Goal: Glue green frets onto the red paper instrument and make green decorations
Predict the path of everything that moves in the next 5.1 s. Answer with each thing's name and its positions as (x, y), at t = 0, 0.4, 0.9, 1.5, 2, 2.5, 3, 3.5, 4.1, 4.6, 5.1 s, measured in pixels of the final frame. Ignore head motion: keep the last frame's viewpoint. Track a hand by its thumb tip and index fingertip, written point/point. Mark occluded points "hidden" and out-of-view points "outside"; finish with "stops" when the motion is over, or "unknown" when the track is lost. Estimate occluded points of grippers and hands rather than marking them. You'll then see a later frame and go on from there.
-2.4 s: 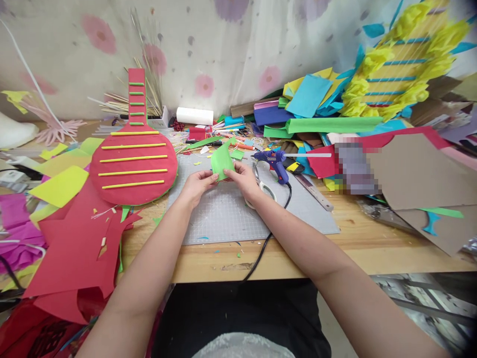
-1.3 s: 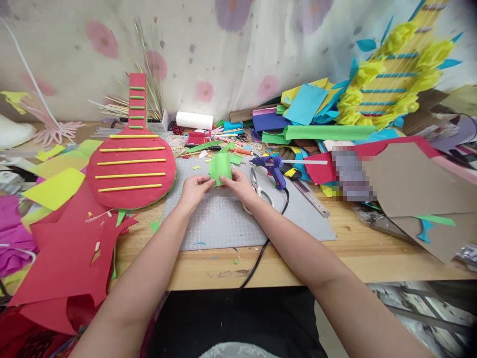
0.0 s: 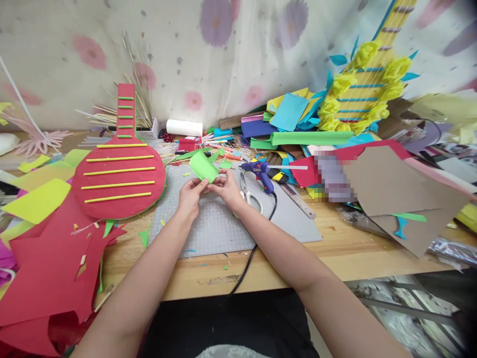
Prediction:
green paper sheet: (203, 166) (205, 168) (206, 170) (208, 169) (208, 170) (205, 171) (200, 170) (193, 173) (187, 175) stops
white-handled scissors: (247, 195) (247, 195) (247, 195) (247, 195) (247, 195) (247, 195) (247, 195) (247, 195) (242, 197) (236, 192) (215, 194)
left hand: (211, 179)/(204, 182) (203, 176)/(202, 180) (205, 182)/(205, 185) (197, 181)/(194, 183) (188, 179)/(189, 187) (210, 181)/(206, 183) (205, 181)/(201, 181) (200, 179)/(197, 180) (193, 177)/(189, 180) stops
right hand: (205, 186)/(218, 174) (208, 186)/(220, 175) (208, 187)/(220, 176) (210, 185)/(222, 175) (211, 186)/(222, 176) (207, 187)/(218, 175) (211, 183)/(220, 175) (216, 182)/(220, 176) (242, 208)/(250, 201) (232, 201)/(237, 198) (211, 200)/(224, 202)

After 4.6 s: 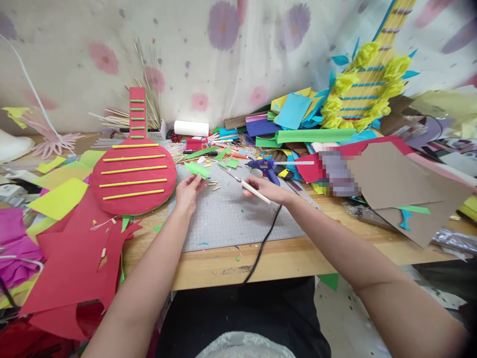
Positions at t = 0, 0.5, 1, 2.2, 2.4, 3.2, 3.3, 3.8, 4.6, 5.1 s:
green paper sheet: (198, 170) (197, 171) (197, 172) (199, 171) (201, 175) (204, 182) (203, 181) (207, 182) (208, 182) (217, 186)
white-handled scissors: (247, 186) (228, 187) (225, 186) (225, 185) (227, 184) (232, 185) (231, 185) (231, 187) (232, 186) (235, 174)
left hand: (202, 174)/(198, 176) (201, 174)/(198, 175) (203, 177)/(200, 176) (203, 177)/(201, 177) (204, 178)/(201, 177) (208, 189)/(208, 186) (208, 189)/(207, 186) (209, 191)/(207, 187) (209, 191)/(207, 189) (205, 182)/(203, 180)
right hand: (242, 195)/(245, 193) (222, 195)/(233, 197) (218, 191)/(231, 196) (217, 192)/(231, 193) (220, 191)/(235, 193) (230, 195)/(240, 194) (229, 195)/(239, 194) (228, 196)/(240, 193) (230, 197)/(240, 191) (233, 181)/(241, 179)

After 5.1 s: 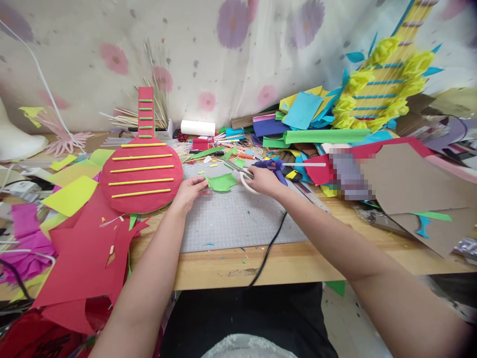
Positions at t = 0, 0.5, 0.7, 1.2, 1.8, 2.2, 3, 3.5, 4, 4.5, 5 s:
narrow green paper strip: (206, 180) (209, 179) (218, 180) (217, 179) (220, 179) (219, 179) (216, 181) (216, 181) (219, 180) stops
white-handled scissors: (242, 174) (240, 178) (252, 182) stops
left hand: (212, 182)/(209, 180) (213, 178)/(211, 176) (221, 181)/(220, 179) (225, 186)/(215, 176) (226, 184)/(212, 180) (227, 185)/(212, 180) (222, 187)/(210, 183) (221, 187)/(211, 182) (223, 183)/(214, 180) (222, 181)/(212, 176) (223, 179)/(215, 174)
right hand: (240, 181)/(248, 180) (246, 182)/(246, 178) (236, 183)/(236, 181) (222, 184)/(226, 175) (222, 183)/(229, 175) (224, 181)/(232, 175) (224, 188)/(223, 178) (225, 187)/(219, 176) (224, 187)/(224, 172) (223, 180)/(230, 171) (222, 177)/(231, 172)

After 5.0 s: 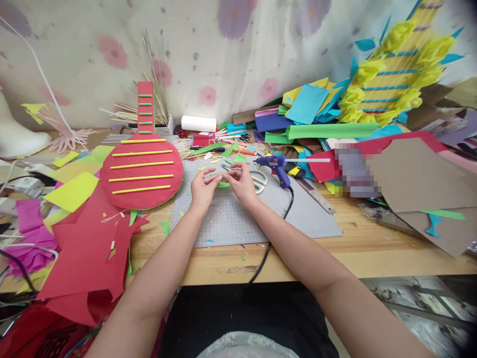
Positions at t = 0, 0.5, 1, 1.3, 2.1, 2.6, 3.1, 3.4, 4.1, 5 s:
right hand: (223, 174)/(231, 168) (225, 173)/(231, 169) (219, 181)/(226, 172) (221, 180)/(225, 174) (223, 179)/(224, 181) (222, 180)/(222, 182) (223, 180)/(225, 180) (221, 176)/(224, 172) (222, 175)/(222, 180) (223, 175)/(223, 180)

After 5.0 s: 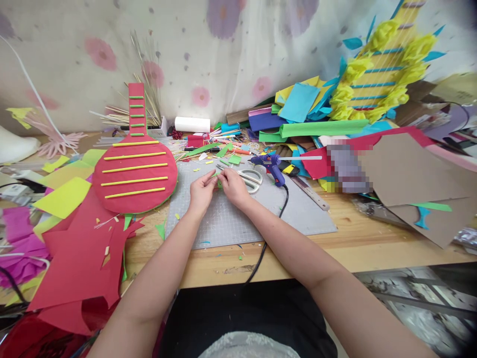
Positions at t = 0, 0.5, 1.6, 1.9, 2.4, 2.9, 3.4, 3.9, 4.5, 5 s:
narrow green paper strip: (217, 174) (215, 175) (216, 177) (215, 175) (216, 176) (206, 174) (204, 174) (207, 175) (211, 178) (213, 179)
blue hot glue gun: (270, 163) (270, 163) (270, 163) (270, 163) (270, 163) (270, 163) (270, 163) (269, 162) (245, 175) (249, 173)
left hand: (217, 178)/(216, 169) (216, 178)/(216, 170) (216, 177)/(220, 173) (215, 177)/(219, 172) (215, 176)/(219, 172) (204, 173)/(206, 171) (202, 173)/(204, 171) (205, 174)/(206, 172) (211, 176)/(211, 175) (212, 175)/(211, 176)
right hand: (218, 175)/(218, 181) (219, 177)/(218, 181) (219, 173)/(218, 178) (217, 175)/(218, 180) (218, 173)/(218, 179) (228, 171)/(227, 178) (273, 180)/(285, 182) (264, 168)/(268, 167) (237, 183)/(240, 185) (241, 180)/(245, 182)

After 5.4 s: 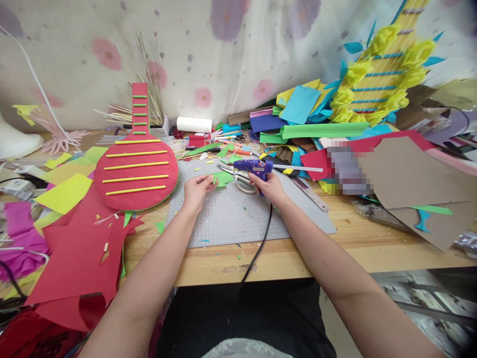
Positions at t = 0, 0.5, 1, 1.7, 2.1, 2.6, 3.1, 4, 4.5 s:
narrow green paper strip: (214, 181) (214, 181) (213, 180) (213, 177) (209, 181) (213, 178) (221, 176) (224, 187) (222, 181)
blue hot glue gun: (256, 169) (254, 171) (250, 175) (244, 180) (256, 170) (267, 164) stops
left hand: (215, 175)/(214, 177) (216, 174)/(214, 177) (215, 174)/(212, 176) (209, 174)/(206, 176) (209, 173)/(206, 176) (212, 173)/(211, 173) (221, 178)/(217, 174) (223, 182)/(221, 177) (223, 185)/(220, 178)

